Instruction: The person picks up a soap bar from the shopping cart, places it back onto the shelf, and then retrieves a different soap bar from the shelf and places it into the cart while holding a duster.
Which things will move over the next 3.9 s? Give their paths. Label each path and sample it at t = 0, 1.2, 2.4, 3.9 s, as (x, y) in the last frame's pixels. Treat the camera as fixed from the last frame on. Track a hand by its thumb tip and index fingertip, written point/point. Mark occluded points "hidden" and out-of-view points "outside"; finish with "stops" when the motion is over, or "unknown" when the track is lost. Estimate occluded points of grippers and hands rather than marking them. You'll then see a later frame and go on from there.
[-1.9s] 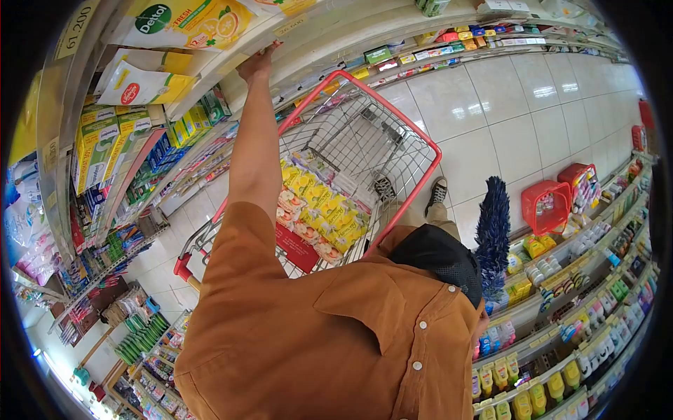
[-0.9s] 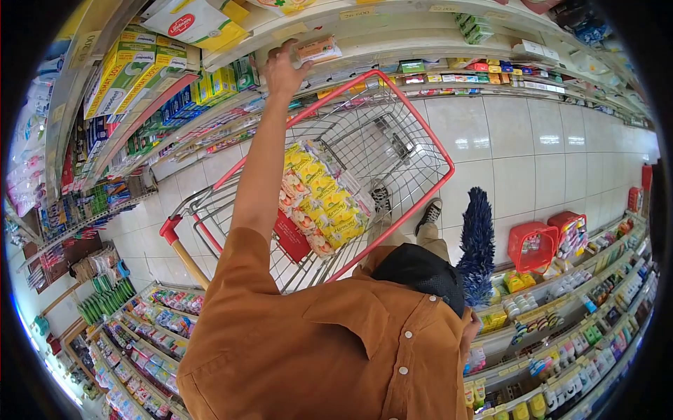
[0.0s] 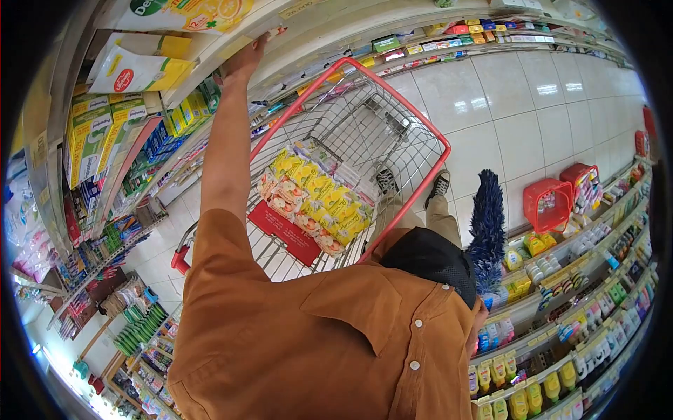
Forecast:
blue fluffy duster: (486, 233) (485, 226) (497, 196) (650, 238)
peach and white soap bar: (273, 34) (262, 40) stops
peach and white soap bar: (330, 245) (330, 245) (317, 240) (536, 269)
left hand: (260, 35)/(244, 26) (314, 194)/(306, 184) (326, 249)/(319, 236) (540, 265)/(536, 252)
right hand: (473, 298)/(472, 297) (475, 292)/(474, 292) (501, 251)/(500, 253) (554, 282)/(558, 279)

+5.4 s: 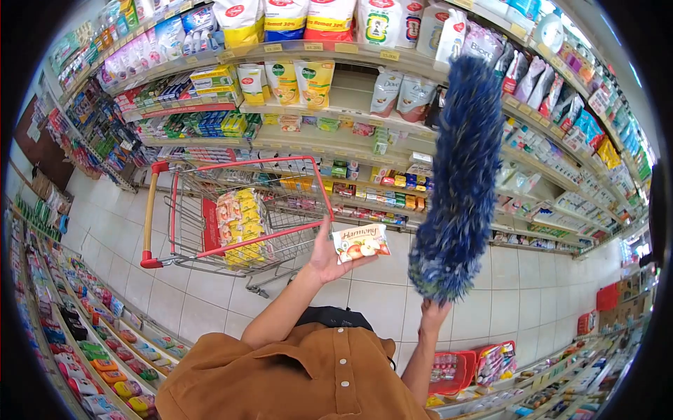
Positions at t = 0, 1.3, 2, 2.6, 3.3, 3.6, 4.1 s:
blue fluffy duster: (461, 184) (376, 237) (369, 246) (366, 251) (375, 251) (360, 256) (353, 259)
peach and white soap bar: (361, 243) (303, 207) (293, 223) (290, 228) (305, 213) (289, 223) hidden
left hand: (325, 215)/(370, 227) (260, 192)/(311, 181) (252, 205)/(305, 195) (249, 211)/(296, 198) (289, 207)/(301, 204) (280, 212)/(305, 205) (279, 208)/(299, 201)
right hand: (433, 293)/(436, 294) (433, 306)/(437, 303) (434, 305)/(439, 301) (434, 311)/(438, 305) (425, 315)/(427, 314) (421, 318)/(427, 314) (425, 314)/(430, 307)

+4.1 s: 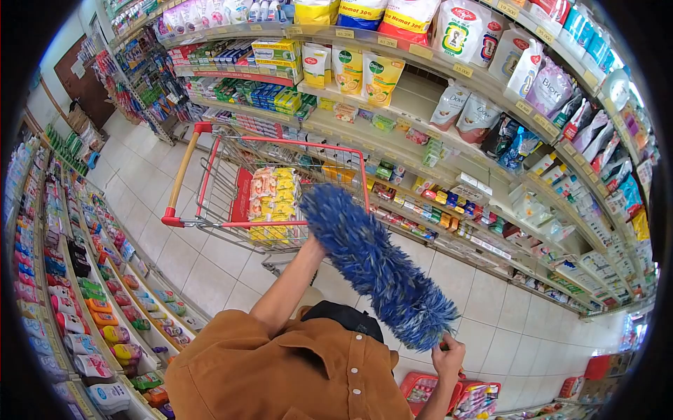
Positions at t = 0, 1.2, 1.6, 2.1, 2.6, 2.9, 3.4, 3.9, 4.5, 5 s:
blue fluffy duster: (381, 268) (407, 253) (429, 277) (412, 308) (405, 297) (386, 296) hidden hidden hidden (373, 287)
peach and white soap bar: hidden (323, 228) (339, 248) (355, 231) (342, 147) (347, 119) (340, 118) stops
left hand: (320, 199)/(342, 197) (290, 205)/(339, 206) (330, 222)/(346, 248) (350, 222)/(353, 225) (341, 154)/(343, 150) (341, 127)/(343, 118) (342, 118)/(342, 106) (340, 118)/(337, 104) (272, 207)/(269, 200) (268, 206)/(254, 196)
right hand: (434, 340)/(441, 335) (445, 329)/(451, 326) (426, 346)/(423, 350) (395, 357)/(389, 360) (376, 337)/(363, 342) (352, 339)/(348, 346) unknown

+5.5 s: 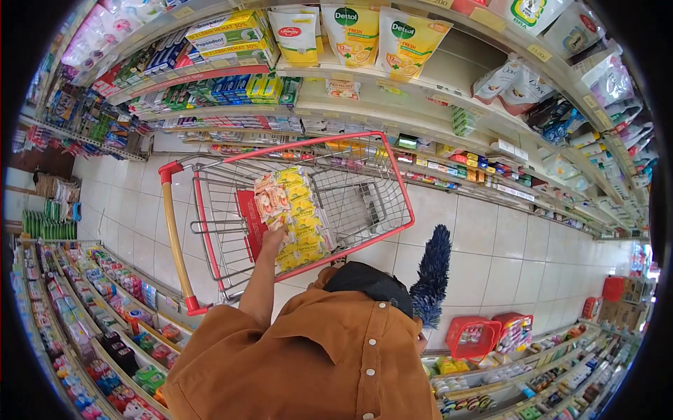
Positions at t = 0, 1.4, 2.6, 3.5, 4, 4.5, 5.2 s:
blue fluffy duster: (432, 277) (469, 265) (458, 296) (464, 290) (459, 291) (458, 293) (476, 271)
peach and white soap bar: (279, 223) (414, 298) hidden (395, 301) (389, 310) (389, 318) (398, 303)
left hand: (288, 225)/(279, 230) (401, 279)/(416, 277) (348, 289)/(397, 260) (338, 293)/(393, 265) (338, 298)/(395, 271) (339, 303)/(394, 277) (392, 289)/(401, 280)
right hand: (416, 327)/(415, 332) (482, 331)/(481, 333) (515, 337)/(520, 332) (515, 333)/(519, 327) (514, 334)/(519, 328) (515, 335)/(519, 328) (512, 329)/(518, 322)

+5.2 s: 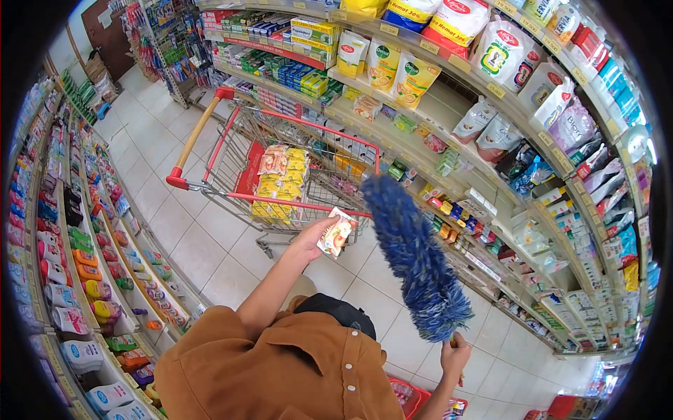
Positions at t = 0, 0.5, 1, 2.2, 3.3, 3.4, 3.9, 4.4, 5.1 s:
blue fluffy duster: (417, 260) (389, 269) (380, 269) (382, 271) (426, 268) (419, 279) (392, 289) (371, 295) hidden
peach and white soap bar: (336, 233) (335, 235) (325, 239) hidden (348, 244) (347, 235) (357, 159) (351, 110) (363, 116)
left hand: (336, 214)/(347, 219) (338, 214)/(353, 218) (324, 208)/(347, 212) (320, 208)/(337, 208) (353, 226)/(356, 236) (353, 217)/(354, 226) (356, 164)/(357, 158) (345, 113)/(349, 104) (359, 116)/(363, 107)
right hand: (445, 338)/(452, 334) (425, 346)/(431, 341) (428, 343)/(435, 339) (448, 334)/(454, 331) (421, 341)/(423, 344) (410, 346)/(412, 348) (372, 336)/(366, 341) (344, 336)/(338, 345) unknown

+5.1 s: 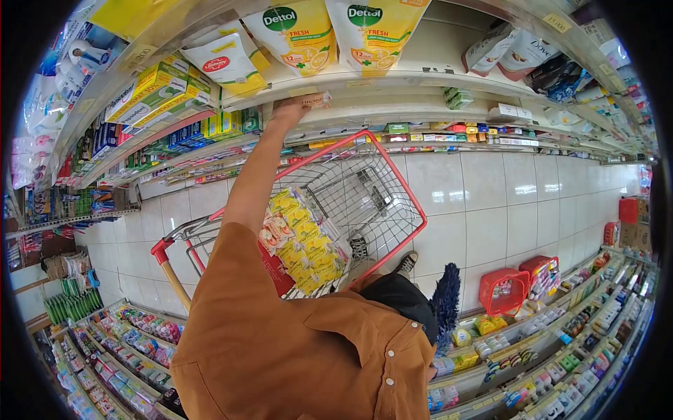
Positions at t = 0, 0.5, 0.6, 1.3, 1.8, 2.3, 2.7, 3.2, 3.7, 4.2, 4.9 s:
blue fluffy duster: hidden hidden hidden hidden (454, 281) (462, 267) (492, 240) (491, 280) (490, 291) (477, 300) (485, 291)
peach and white soap bar: (274, 233) (274, 233) (274, 233) (274, 233) (270, 231) (307, 242) (378, 256) (438, 299) (423, 305) (418, 308) (412, 312)
left hand: (310, 110)/(302, 92) (309, 104)/(289, 87) (305, 104)/(286, 86) (272, 233)/(263, 230) (285, 224)/(266, 227) (294, 239)/(303, 231) (366, 250)/(378, 238) (397, 302)/(446, 270) (381, 317)/(427, 276) (377, 322)/(420, 281) (368, 327)/(409, 283)

